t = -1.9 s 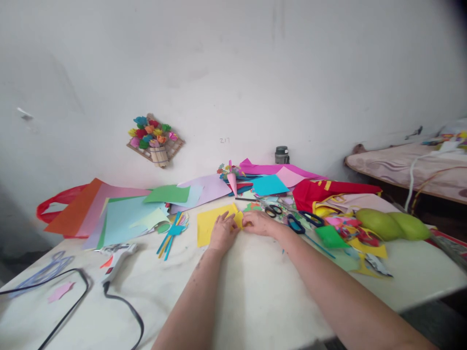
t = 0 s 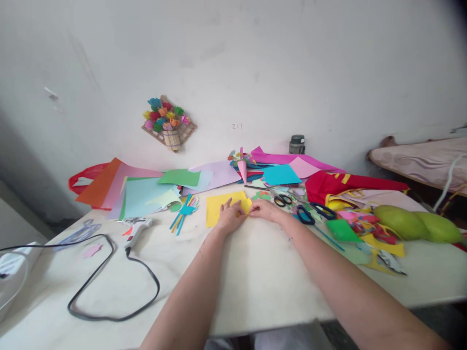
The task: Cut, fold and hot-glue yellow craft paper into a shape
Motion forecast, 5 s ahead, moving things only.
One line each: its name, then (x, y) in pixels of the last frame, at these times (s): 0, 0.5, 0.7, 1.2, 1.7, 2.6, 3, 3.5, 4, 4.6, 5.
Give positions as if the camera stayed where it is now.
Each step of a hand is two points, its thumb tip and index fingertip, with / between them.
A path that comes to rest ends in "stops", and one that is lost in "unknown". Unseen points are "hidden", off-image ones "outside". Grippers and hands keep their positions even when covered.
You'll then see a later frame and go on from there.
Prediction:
left hand: (246, 216)/(244, 216) (245, 215)/(243, 216) (245, 215)/(243, 216) (246, 214)/(243, 217) (245, 214)/(242, 217) (246, 213)/(240, 203) (241, 214)/(233, 205) (231, 214)/(225, 207) (220, 214)/(220, 206) (213, 210)/(213, 209) (218, 222)/(215, 219)

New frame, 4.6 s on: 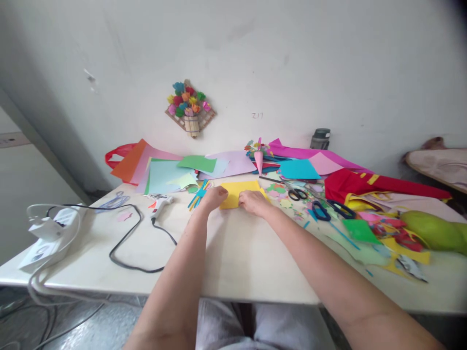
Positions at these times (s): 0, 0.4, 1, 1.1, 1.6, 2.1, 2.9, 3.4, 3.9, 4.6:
left hand: (228, 195)/(228, 195) (231, 207)/(229, 204) (230, 207)/(227, 205) (230, 207)/(227, 205) (229, 206)/(226, 207) (226, 206)/(223, 203) (233, 202)/(226, 191) (235, 202)/(230, 192) (226, 203)/(222, 194) (230, 202)/(223, 191)
right hand: (242, 204)/(239, 207) (241, 204)/(239, 206) (239, 204)/(238, 201) (238, 204)/(238, 201) (236, 204)/(238, 194) stops

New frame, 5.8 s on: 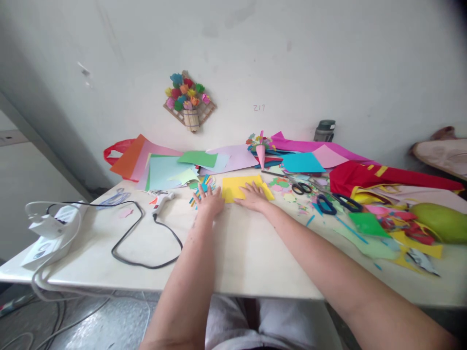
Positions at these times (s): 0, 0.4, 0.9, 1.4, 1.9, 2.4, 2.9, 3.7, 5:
left hand: (222, 198)/(218, 188) (230, 198)/(226, 187) (228, 198)/(224, 188) (237, 199)/(239, 200) (238, 201)/(238, 200) (240, 201)/(241, 201) (241, 200)/(241, 201) (239, 198)/(239, 199) (237, 197)/(234, 200)

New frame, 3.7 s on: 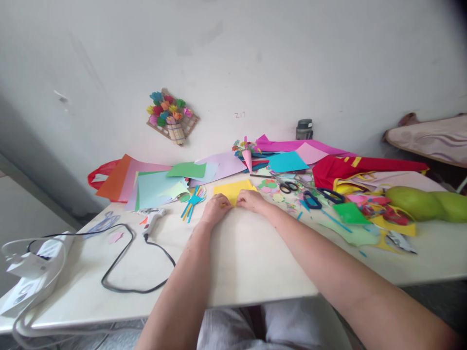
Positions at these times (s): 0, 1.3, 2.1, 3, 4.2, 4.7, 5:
left hand: (230, 206)/(231, 207) (228, 205)/(226, 208) (229, 205)/(224, 208) (227, 206)/(223, 209) (223, 207)/(220, 210) (223, 207)/(216, 210) (221, 207)/(212, 211)
right hand: (238, 204)/(237, 204) (235, 204)/(240, 205) (235, 204)/(236, 195) (234, 208)/(237, 190) (229, 204)/(231, 194) (229, 204)/(230, 194) unknown

